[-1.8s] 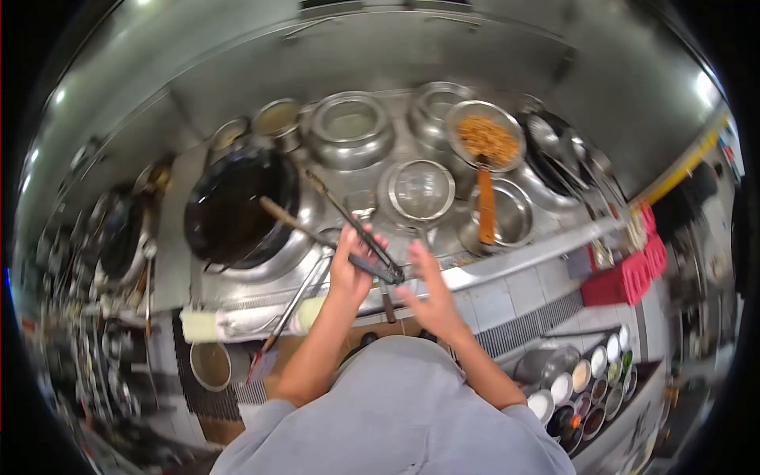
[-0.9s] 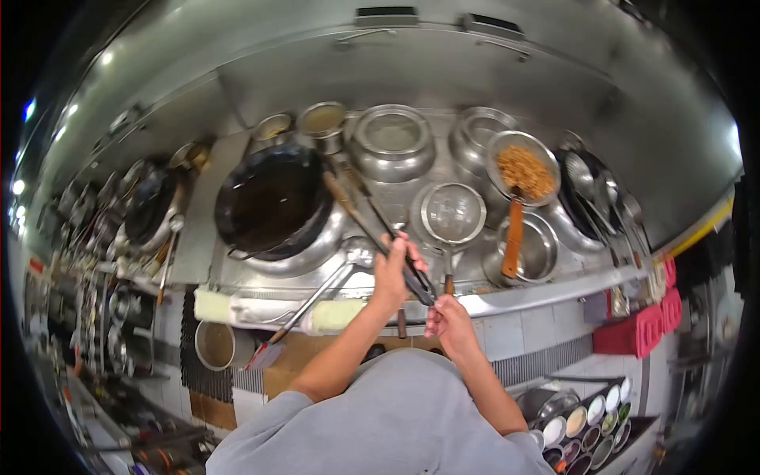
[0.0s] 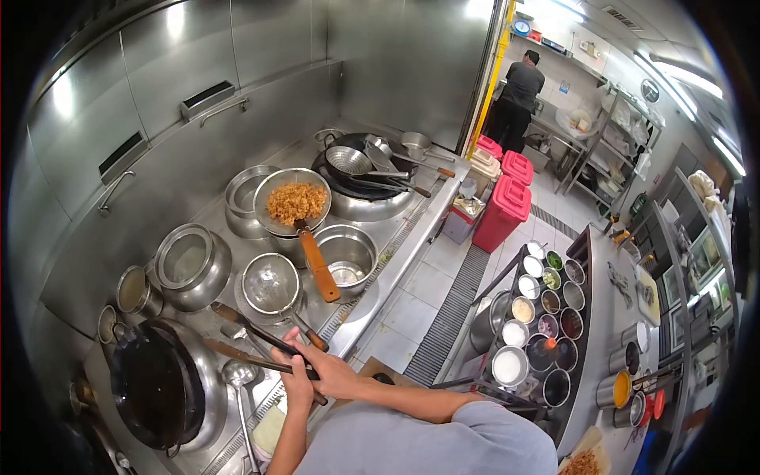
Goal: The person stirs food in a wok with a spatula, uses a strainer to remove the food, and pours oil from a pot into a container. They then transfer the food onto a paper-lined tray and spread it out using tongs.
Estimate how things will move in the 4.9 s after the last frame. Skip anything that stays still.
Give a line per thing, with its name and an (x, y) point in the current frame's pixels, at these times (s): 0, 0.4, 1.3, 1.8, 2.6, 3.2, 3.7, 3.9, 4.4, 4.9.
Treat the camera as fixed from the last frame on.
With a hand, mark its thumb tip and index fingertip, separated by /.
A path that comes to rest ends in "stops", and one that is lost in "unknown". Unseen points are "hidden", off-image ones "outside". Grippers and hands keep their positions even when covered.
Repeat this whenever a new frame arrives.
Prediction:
metal tongs with black grips: (264, 347) (305, 300) (335, 196) (299, 195) (308, 197) (313, 189) (315, 196) (319, 188) (319, 203) (313, 191)
left hand: (300, 354)/(290, 337) (309, 341)/(296, 316) (308, 266)/(310, 263) (298, 268)/(301, 264) (291, 277)/(305, 272) (292, 277)/(296, 274) (299, 274)/(304, 272) stops
right hand: (305, 376)/(295, 340) (331, 341)/(330, 304) (352, 208)/(359, 196) (318, 203)/(318, 187) (331, 207)/(323, 186) (338, 198)/(327, 180) (339, 203)/(329, 187) (339, 202)/(334, 185) (344, 207)/(333, 195) (335, 201)/(328, 184)

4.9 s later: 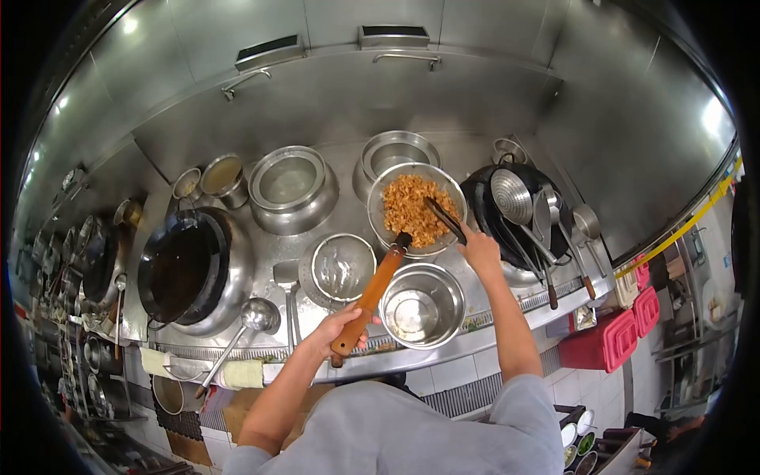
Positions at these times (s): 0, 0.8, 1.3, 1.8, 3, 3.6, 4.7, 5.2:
metal tongs with black grips: (446, 220) (432, 228) (472, 159) (464, 165) outside outside hidden hidden
large mesh strainer with orange wooden handle: (412, 221) (417, 222) (433, 222) (435, 216) (385, 395) hidden hidden hidden
left hand: (360, 310)/(371, 305) (362, 309)/(374, 305) (379, 324)/(384, 305) (382, 315)/(385, 298) (344, 350)/(344, 326) outside unknown
right hand: (461, 248)/(467, 223) (451, 257)/(454, 228) (478, 201)/(494, 173) (472, 194)/(484, 172) outside outside unknown

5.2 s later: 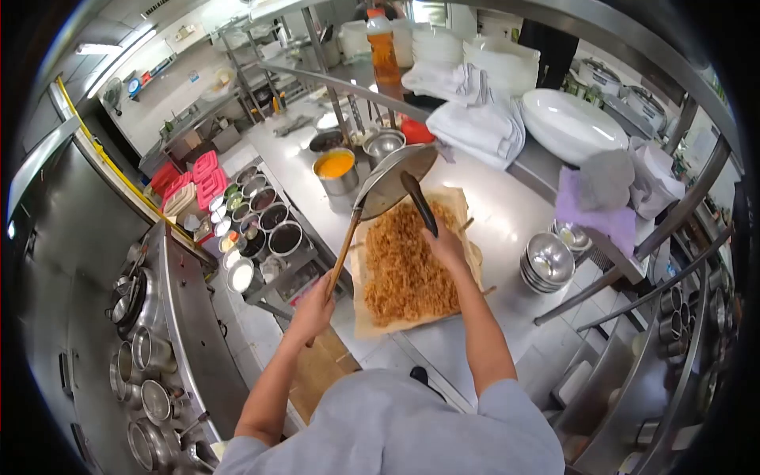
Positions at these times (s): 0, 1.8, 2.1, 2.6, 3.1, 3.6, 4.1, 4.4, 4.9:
metal tongs with black grips: (419, 203) (253, 324) (269, 326) (262, 330) (357, 263) (404, 245) (420, 228) (401, 219) (385, 253)
large mesh strainer with orange wooden handle: (388, 186) (116, 350) (102, 342) (111, 348) (117, 348) (117, 348) (117, 348) hidden hidden
left hand: (332, 301)/(330, 275) (134, 365)/(132, 358) (126, 362)/(127, 358) (134, 360)/(136, 355) (190, 343)/(194, 342) (324, 260)/(326, 253) (359, 227)/(361, 212) (351, 225)/(352, 212) (359, 232)/(361, 219)
right hand: (427, 227)/(440, 213) (257, 352)/(273, 333) (274, 354)/(283, 333) (267, 361)/(281, 339) (359, 299)/(383, 278) (411, 269)/(429, 250) (424, 250)/(440, 234) (403, 242)/(421, 228) (388, 281)/(403, 261)

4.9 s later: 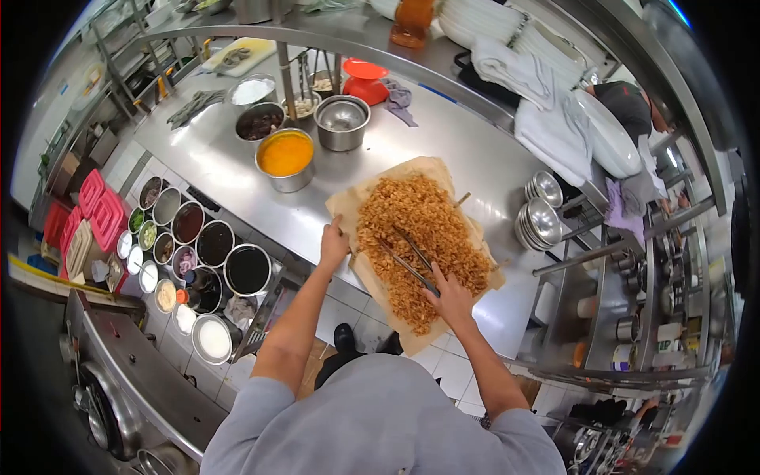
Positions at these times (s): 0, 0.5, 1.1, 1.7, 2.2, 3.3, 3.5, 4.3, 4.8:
metal tongs with black grips: (411, 260) (449, 239) (458, 308) (413, 239) (426, 224) (449, 234) (456, 257) (469, 334) (450, 324)
left hand: (345, 235)/(340, 217) (285, 376)/(294, 379) (320, 325)/(314, 308) (350, 241)/(352, 230) (346, 248)/(347, 238) (347, 295)/(348, 282) (353, 290)/(355, 276) (380, 329)/(381, 323) (388, 319)/(394, 309)
right hand: (427, 291)/(437, 264) (456, 271)/(470, 248) (469, 333)/(478, 308) (424, 265)/(431, 240) (439, 250)/(447, 226) (460, 268)/(470, 244) (468, 285)/(476, 261) (487, 360)/(493, 334) (462, 347)/(468, 323)

